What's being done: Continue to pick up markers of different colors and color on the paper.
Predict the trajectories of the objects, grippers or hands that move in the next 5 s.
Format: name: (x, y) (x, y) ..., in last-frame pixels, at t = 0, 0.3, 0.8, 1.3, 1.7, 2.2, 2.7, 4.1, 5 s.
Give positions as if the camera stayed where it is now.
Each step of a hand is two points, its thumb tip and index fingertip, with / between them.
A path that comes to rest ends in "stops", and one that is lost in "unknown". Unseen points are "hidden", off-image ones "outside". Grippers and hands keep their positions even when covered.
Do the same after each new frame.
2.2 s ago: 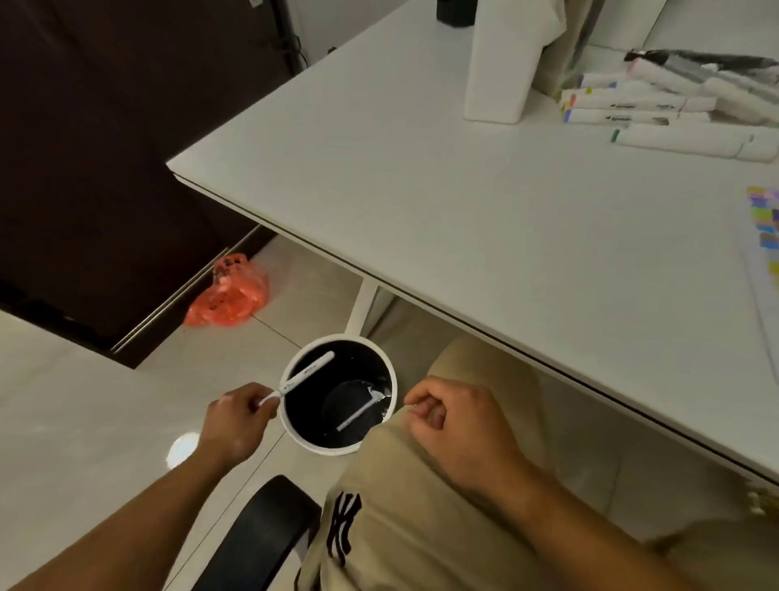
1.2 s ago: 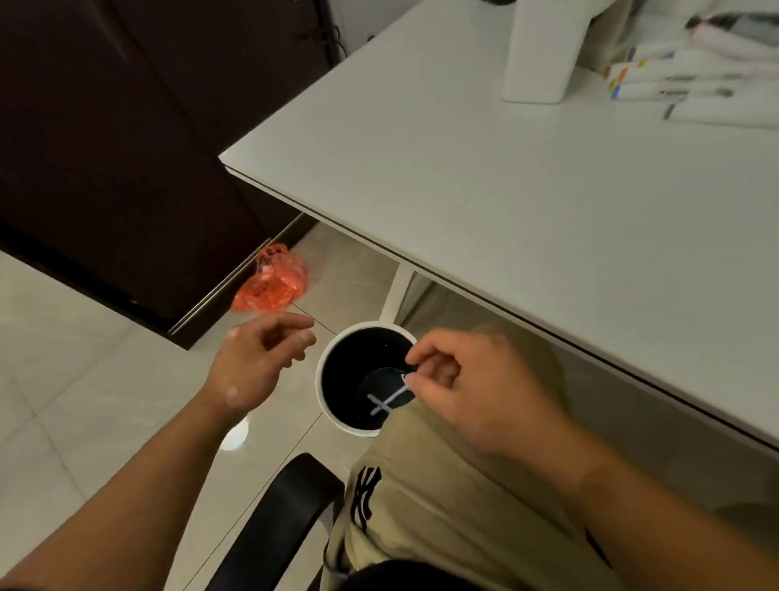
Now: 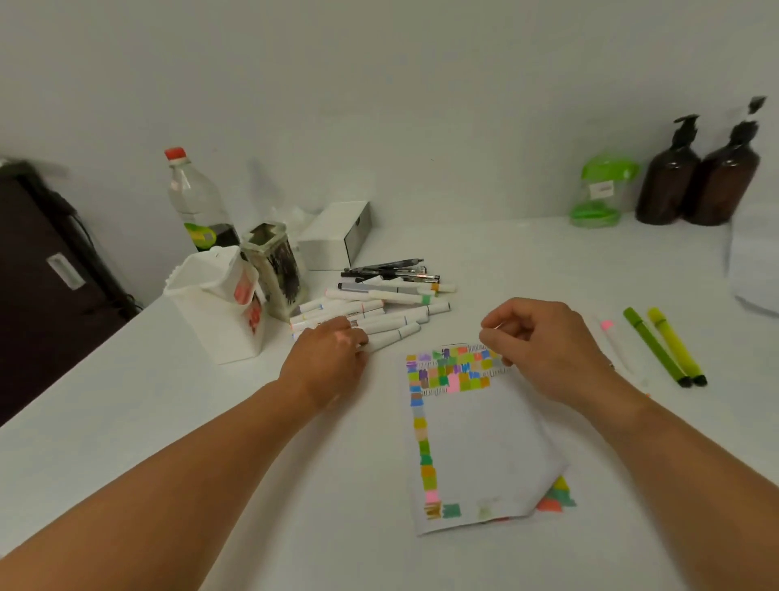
white marker with dark green ends: (381, 341) (430, 306) (441, 305) (466, 345) (493, 338) (503, 334) (507, 339) (521, 346) (525, 343)
left hand: (361, 347)/(363, 342) (418, 322)/(422, 322) (452, 328)/(442, 314) (443, 346)/(455, 338) (465, 345)/(476, 344) (481, 344)/(487, 345) (484, 353)/(480, 369) (478, 400)/(470, 352) (479, 402)/(469, 353)
right hand: (482, 333)/(484, 331) (480, 349)/(486, 346) (462, 359)/(475, 334) (505, 353)/(498, 333) (480, 344)/(477, 335) (483, 340)/(484, 340) (479, 350)/(483, 351) (486, 368)/(486, 366) (493, 363)/(492, 364)

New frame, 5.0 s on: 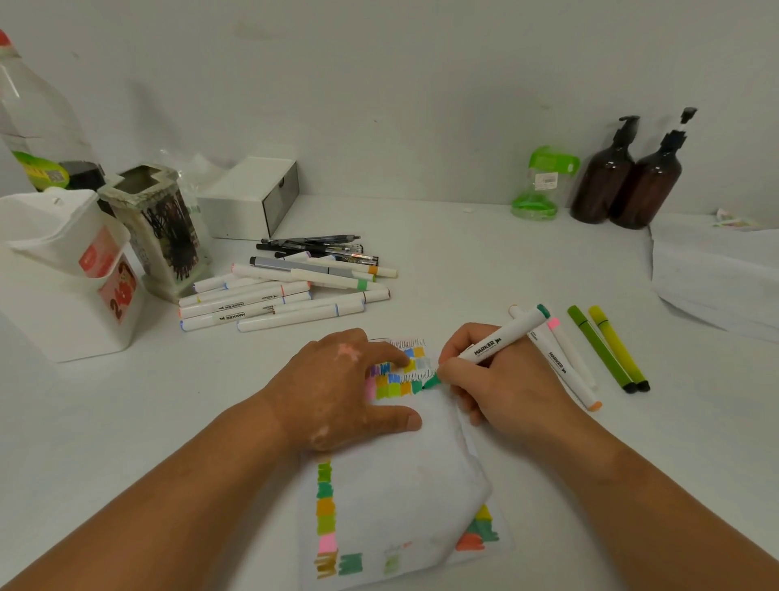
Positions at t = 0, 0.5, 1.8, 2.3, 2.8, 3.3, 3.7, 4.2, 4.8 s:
white marker with dark green ends: (487, 349) (527, 318) (505, 326) (472, 402) (529, 364) (535, 349) (539, 336) stops
white marker with light blue ends: (301, 317) (301, 317) (301, 317) (301, 317) (301, 317) (341, 307) (384, 310) (431, 328) (471, 338)
left hand: (425, 416)/(412, 352) (372, 341)/(395, 299) (409, 343)/(420, 339) (408, 362)/(419, 331) (302, 315)/(303, 297) (324, 316)/(334, 306) (389, 323)/(389, 301) (381, 338)/(386, 314) (437, 361)/(431, 351)
right hand: (442, 367)/(441, 368) (460, 325)/(470, 325) (448, 339)/(448, 333) (429, 385)/(434, 369) (505, 341)/(517, 337) (505, 334)/(510, 327) (420, 366)/(432, 347) (444, 347)/(455, 328) (432, 346)/(436, 351)

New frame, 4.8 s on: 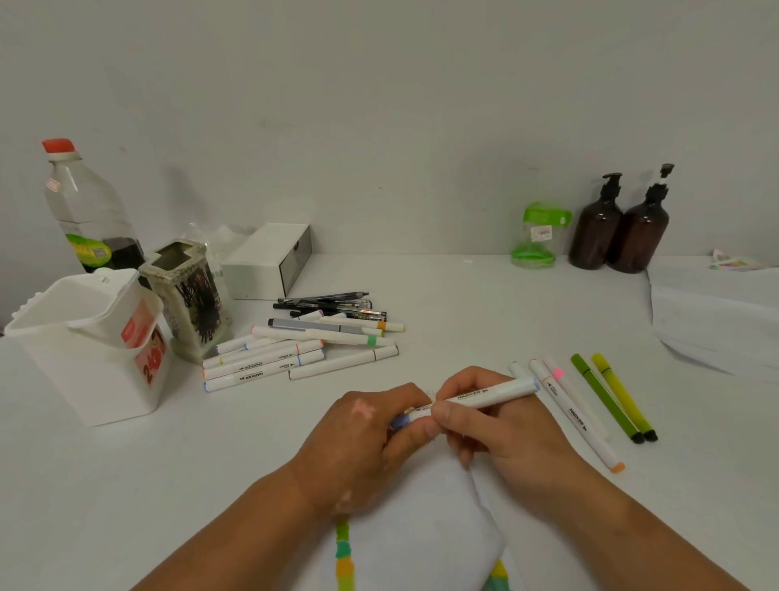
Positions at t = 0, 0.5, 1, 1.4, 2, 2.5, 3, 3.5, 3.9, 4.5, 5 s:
white marker with light blue ends: (469, 401) (492, 400) (495, 402) (498, 399) (517, 384) (518, 373) (484, 387) (477, 389) (452, 421) (522, 414) hidden
white marker with brown ends: (343, 362) (343, 362) (343, 362) (343, 362) (343, 362) (343, 362) (343, 362) (343, 362) (343, 362) (348, 370) (370, 349)
left hand: (443, 419)/(437, 407) (449, 479)/(427, 405) (447, 479)/(425, 408) (449, 479)/(425, 410) (438, 453)/(424, 400) (396, 391)/(401, 379) (415, 404)/(431, 392) (414, 411)/(423, 390) (391, 398)/(407, 383) (338, 372)/(338, 345) (361, 368)/(364, 360)
right hand: (437, 405)/(441, 408) (454, 425)/(450, 419) (453, 425)/(452, 423) (457, 421)/(457, 422) (470, 399)/(473, 404) (478, 371)/(474, 372) (456, 394)/(455, 392) (447, 391)/(446, 393) (475, 379)/(437, 403) (509, 408)/(511, 397) (470, 401)/(477, 395)

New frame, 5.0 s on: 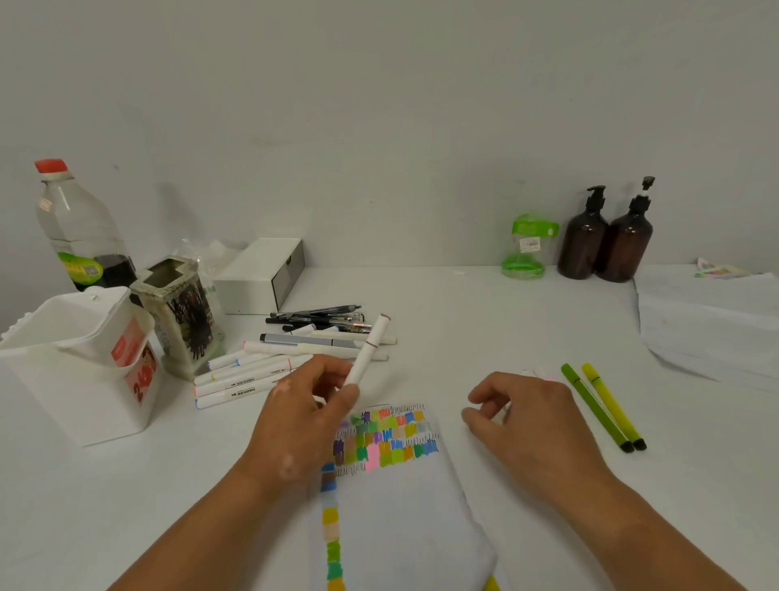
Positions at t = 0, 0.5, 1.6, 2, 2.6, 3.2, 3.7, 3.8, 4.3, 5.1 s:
white marker with brown ends: (362, 363) (408, 402) (482, 399) (471, 415) (446, 437) (450, 432) (455, 429) (475, 411) (502, 387) (466, 402)
paper with colored swatches: (405, 512) (405, 512) (405, 512) (436, 512) (451, 506) stops
left hand: (354, 382)/(356, 374) (386, 406)/(380, 379) (422, 518)/(411, 422) (416, 513)/(401, 423) (420, 516)/(407, 421) (421, 518)/(406, 422) (421, 517)/(405, 419) (422, 501)/(404, 404) (378, 415)/(380, 386) (392, 408)/(410, 403)
right hand: (462, 413)/(469, 407) (425, 429)/(435, 406) (461, 404)/(440, 404) (427, 431)/(426, 429) (404, 453)/(406, 449) (407, 448)/(408, 447) (413, 445)/(414, 446) (420, 424)/(428, 430) (470, 386)/(464, 388) (436, 404)/(433, 401)

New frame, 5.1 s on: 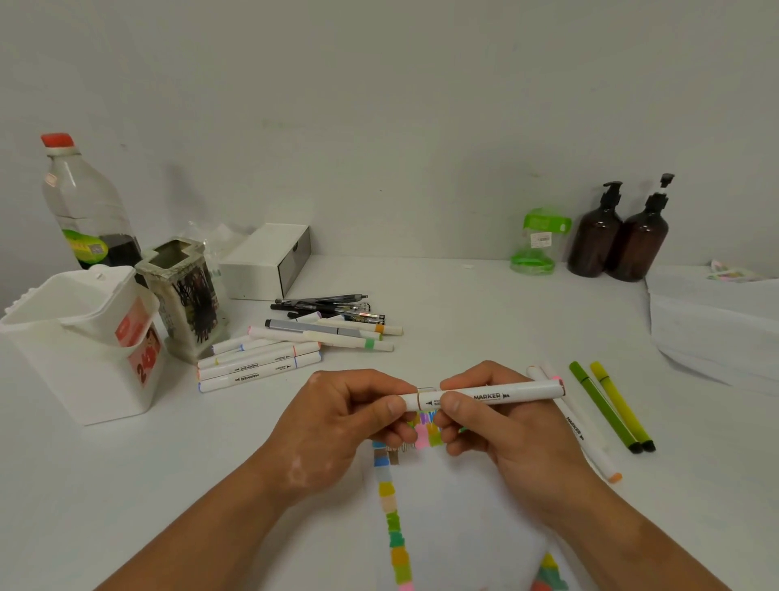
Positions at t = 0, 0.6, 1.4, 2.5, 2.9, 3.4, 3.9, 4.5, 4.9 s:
white marker with brown ends: (477, 396) (448, 418) (519, 424) (510, 415) stops
white highlighter with light green band: (321, 339) (321, 339) (321, 339) (359, 332) (383, 387) (404, 412) (431, 426) (440, 428) (442, 432)
left hand: (399, 399)/(416, 394) (387, 404)/(407, 398) (422, 476)/(407, 418) (369, 333)/(371, 329) (387, 395)/(386, 389) (363, 413)/(374, 399) (409, 427)/(426, 435) (420, 500)/(403, 421) (422, 497)/(403, 418)
right hand: (444, 397)/(442, 393) (461, 408)/(440, 408) (504, 411)/(519, 410) (459, 409)/(472, 414) (417, 444)/(424, 427) (432, 415)/(435, 406) (408, 435)/(409, 426) (417, 435)/(417, 440) (419, 441)/(419, 444)

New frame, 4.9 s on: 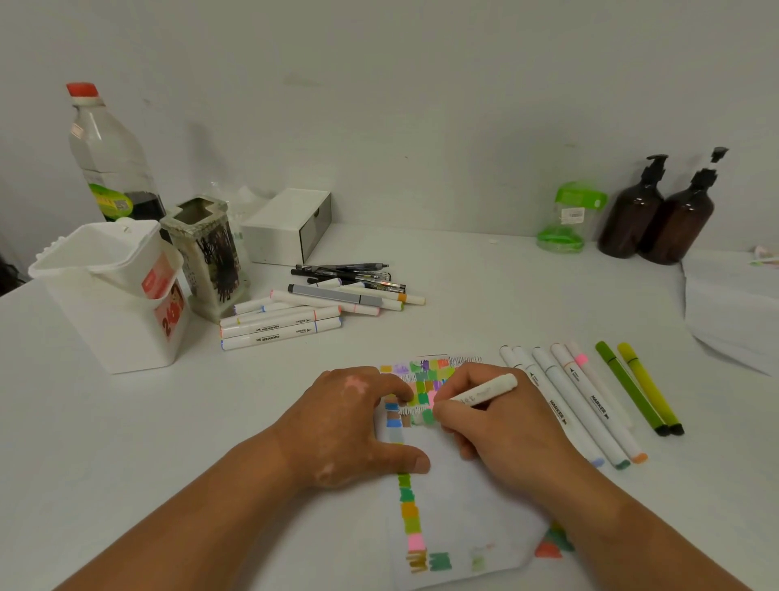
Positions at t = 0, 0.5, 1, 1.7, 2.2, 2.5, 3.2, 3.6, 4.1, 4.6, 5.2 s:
white highlighter with light green band: (465, 400) (469, 398) (482, 390) (503, 360) (468, 377) (468, 379) (491, 403) (530, 403) (511, 375) (511, 375) hidden
white marker with lavender-blue ends: (281, 334) (281, 334) (281, 334) (281, 334) (281, 334) (281, 334) (281, 334) (281, 334) (281, 332) (288, 341) (309, 348)
gray marker: (335, 295) (335, 295) (335, 295) (335, 295) (335, 295) (335, 295) (335, 295) (335, 295) (335, 295) (339, 299) (344, 318)
left hand: (441, 461)/(423, 385) (438, 462)/(424, 384) (437, 456)/(419, 383) (402, 371)/(400, 373) (413, 389)/(417, 387) (411, 387)/(415, 384) (396, 385)/(401, 370) (275, 334)/(279, 320) (278, 334)/(279, 330) (279, 333)/(285, 318) (311, 338)/(318, 334)
right hand: (439, 407)/(439, 411) (444, 403)/(444, 409) (448, 389)/(451, 396) (481, 365)/(478, 365) (459, 379)/(451, 376) (449, 380)/(449, 378) (476, 398)/(481, 399) (517, 382)/(528, 389) (503, 383)/(516, 390) (494, 385)/(509, 392) (490, 389)/(507, 397)

